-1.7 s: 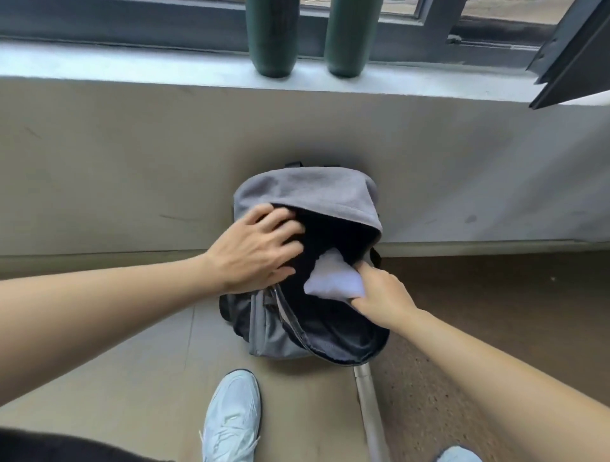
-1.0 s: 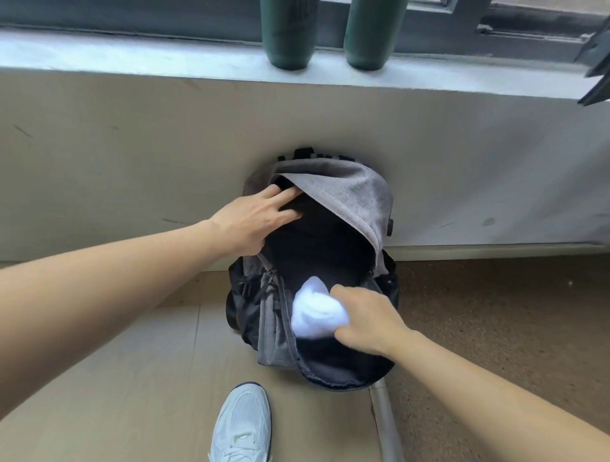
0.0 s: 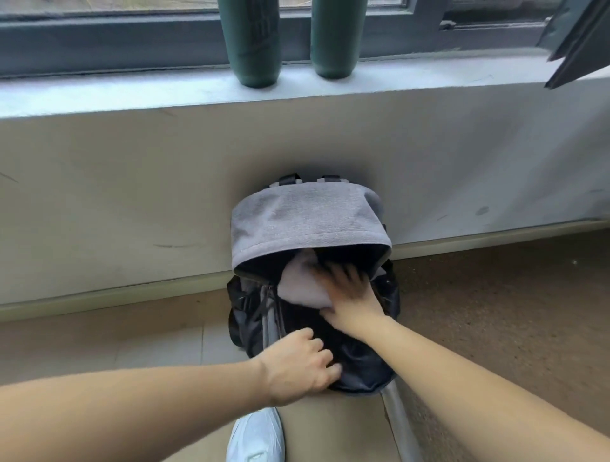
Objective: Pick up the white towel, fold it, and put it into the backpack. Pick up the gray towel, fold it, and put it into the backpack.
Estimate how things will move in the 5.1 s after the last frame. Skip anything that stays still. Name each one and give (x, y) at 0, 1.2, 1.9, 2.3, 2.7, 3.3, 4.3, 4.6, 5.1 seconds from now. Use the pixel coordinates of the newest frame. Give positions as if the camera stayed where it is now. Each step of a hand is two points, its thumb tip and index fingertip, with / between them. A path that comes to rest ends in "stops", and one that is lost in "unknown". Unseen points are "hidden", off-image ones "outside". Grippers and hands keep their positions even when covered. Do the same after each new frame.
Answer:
small folded white towel: (303, 280) (356, 297) stops
gray towel: hidden hidden outside outside outside outside outside outside (589, 395)
gray backpack: (313, 284) (331, 297) (344, 308) stops
left hand: (298, 381)/(313, 377) (334, 363)/(338, 360) (391, 394)/(375, 349) outside outside outside outside outside outside
right hand: (326, 319)/(316, 271) (397, 305)/(385, 293) outside/(595, 276) outside outside unknown

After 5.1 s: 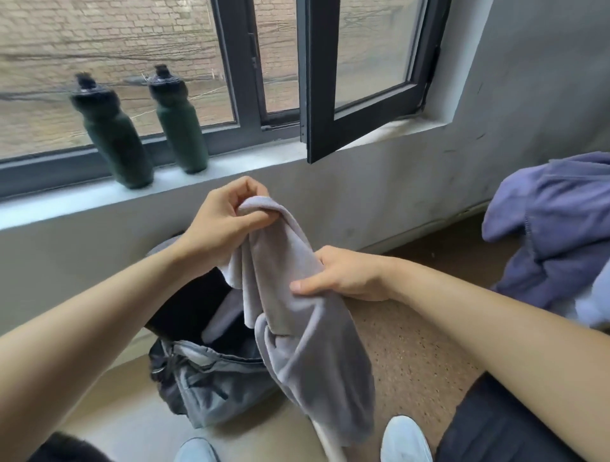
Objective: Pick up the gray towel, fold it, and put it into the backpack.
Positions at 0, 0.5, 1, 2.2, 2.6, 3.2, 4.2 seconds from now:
gray towel: (305, 319) (319, 303) (311, 289) (291, 263) (280, 280) (301, 271) (299, 285)
left hand: (276, 215)/(268, 210) (294, 252)/(303, 235) (295, 229)/(269, 248) (224, 201)/(203, 210) (285, 231)/(258, 229) (276, 261)/(250, 256) (287, 230)/(296, 229)
right hand: (291, 291)/(288, 290) (302, 287)/(323, 283) (325, 255)/(334, 255) (358, 231)/(369, 239) (294, 245)/(285, 211) (338, 221)/(334, 223) (304, 232)/(304, 230)

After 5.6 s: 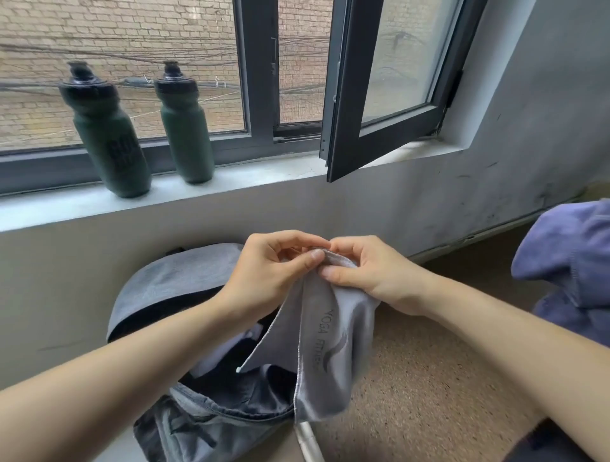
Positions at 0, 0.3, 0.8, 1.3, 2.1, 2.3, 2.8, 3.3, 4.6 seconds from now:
gray towel: (324, 333) (332, 334) (351, 308) (350, 302) (367, 298) (373, 298) (370, 293) (340, 257) (328, 320)
left hand: (318, 254)/(327, 248) (312, 252)/(306, 250) (329, 281)/(336, 267) (322, 267)/(321, 266) (330, 282)/(331, 276) (345, 301)/(340, 281) (322, 316)/(299, 310) (265, 237)/(266, 241) (331, 239)/(325, 249)
right hand: (321, 271)/(317, 269) (324, 261)/(327, 264) (340, 240)/(334, 239) (347, 226)/(346, 225) (370, 224)/(355, 222) (375, 221)/(360, 220) (399, 211)/(382, 207) (426, 209)/(422, 214) (342, 257)/(335, 258)

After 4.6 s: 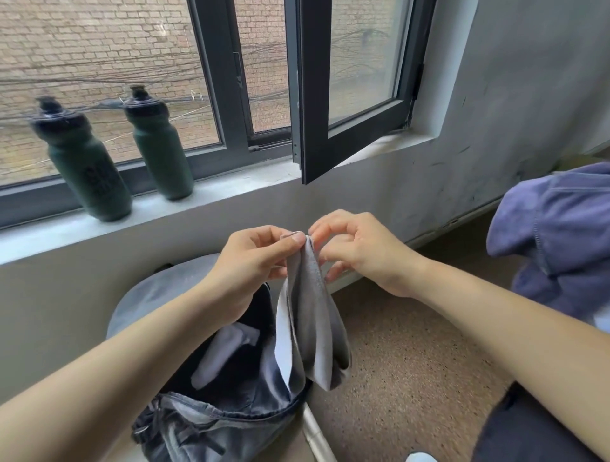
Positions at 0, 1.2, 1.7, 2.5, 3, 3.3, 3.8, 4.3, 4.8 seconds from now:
gray towel: (311, 314) (329, 270) (330, 268) (338, 261) (347, 270) (343, 272) (342, 274) (324, 274) (321, 267)
left hand: (305, 238)/(302, 248) (297, 290)/(298, 293) (309, 257)/(301, 267) (298, 317)/(301, 315) (318, 334)/(293, 311) (272, 323)/(276, 314) (267, 296)/(268, 294) (259, 229)/(275, 264) (243, 237)/(247, 259)
right hand: (319, 254)/(313, 256) (339, 215)/(341, 213) (336, 218)/(337, 213) (361, 203)/(362, 198) (370, 208)/(370, 205) (384, 215)/(384, 215) (395, 207)/(399, 215) (380, 215)/(381, 222) (385, 214)/(391, 226)

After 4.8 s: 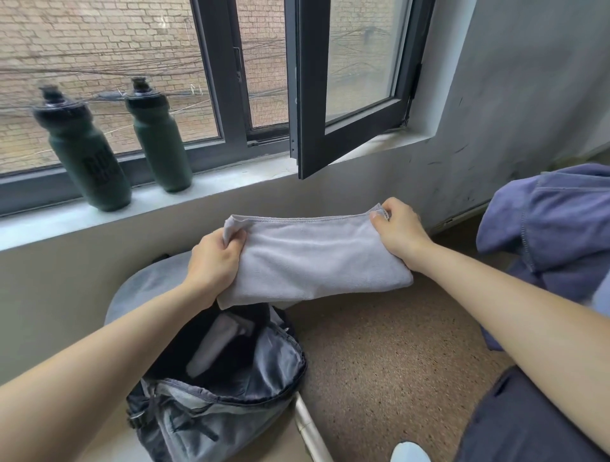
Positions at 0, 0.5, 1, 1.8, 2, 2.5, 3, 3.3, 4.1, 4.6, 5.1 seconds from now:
gray towel: (315, 259) (307, 282) (310, 287) (314, 264) (315, 261) (332, 247) (309, 248) (286, 262) (220, 322) (245, 337) (252, 352)
gray backpack: (208, 358) (208, 358) (208, 358) (208, 358) (208, 358) (208, 358) (208, 358) (208, 358) (199, 356) (192, 357) (198, 348)
left hand: (240, 229)/(244, 250) (279, 237)/(280, 254) (289, 224)/(296, 263) (311, 283)/(300, 259) (307, 289)/(289, 252) (293, 273)/(327, 247) (279, 259)/(289, 236) (250, 270)/(275, 262) (211, 333)/(231, 315) (232, 365)/(255, 345) (250, 375)/(257, 356)
right hand: (379, 209)/(383, 221) (326, 221)/(328, 232) (277, 270)/(296, 244) (317, 241)/(324, 233) (322, 232)/(333, 233) (351, 223)/(329, 229) (324, 229)/(320, 227) (303, 249)/(303, 230) (279, 401)/(276, 385) (289, 384)/(272, 353) (297, 383)/(281, 352)

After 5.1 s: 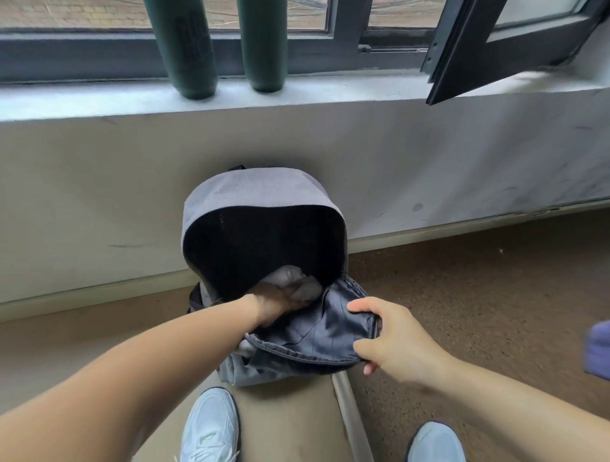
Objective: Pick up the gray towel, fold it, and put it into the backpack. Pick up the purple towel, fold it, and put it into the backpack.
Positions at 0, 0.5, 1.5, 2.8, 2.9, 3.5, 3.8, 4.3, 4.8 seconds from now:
purple towel: (599, 349) (599, 349) outside (432, 313) (433, 305) (523, 300) (489, 332) (413, 221) (237, 219)
bunch of white and purple towels: outside outside outside outside outside outside outside (500, 241) (408, 211)
gray backpack: (274, 278) (275, 283) (427, 289) stops
left hand: (300, 312)/(308, 295) (270, 289)/(297, 298) outside (566, 285)/(556, 273) (584, 263)/(555, 257) outside/(598, 250) (602, 211)/(567, 229) (431, 86)/(431, 126) (193, 93)/(165, 102)
right hand: (364, 343)/(350, 305) (364, 343)/(354, 311) outside outside outside outside outside outside (452, 98)/(436, 80)

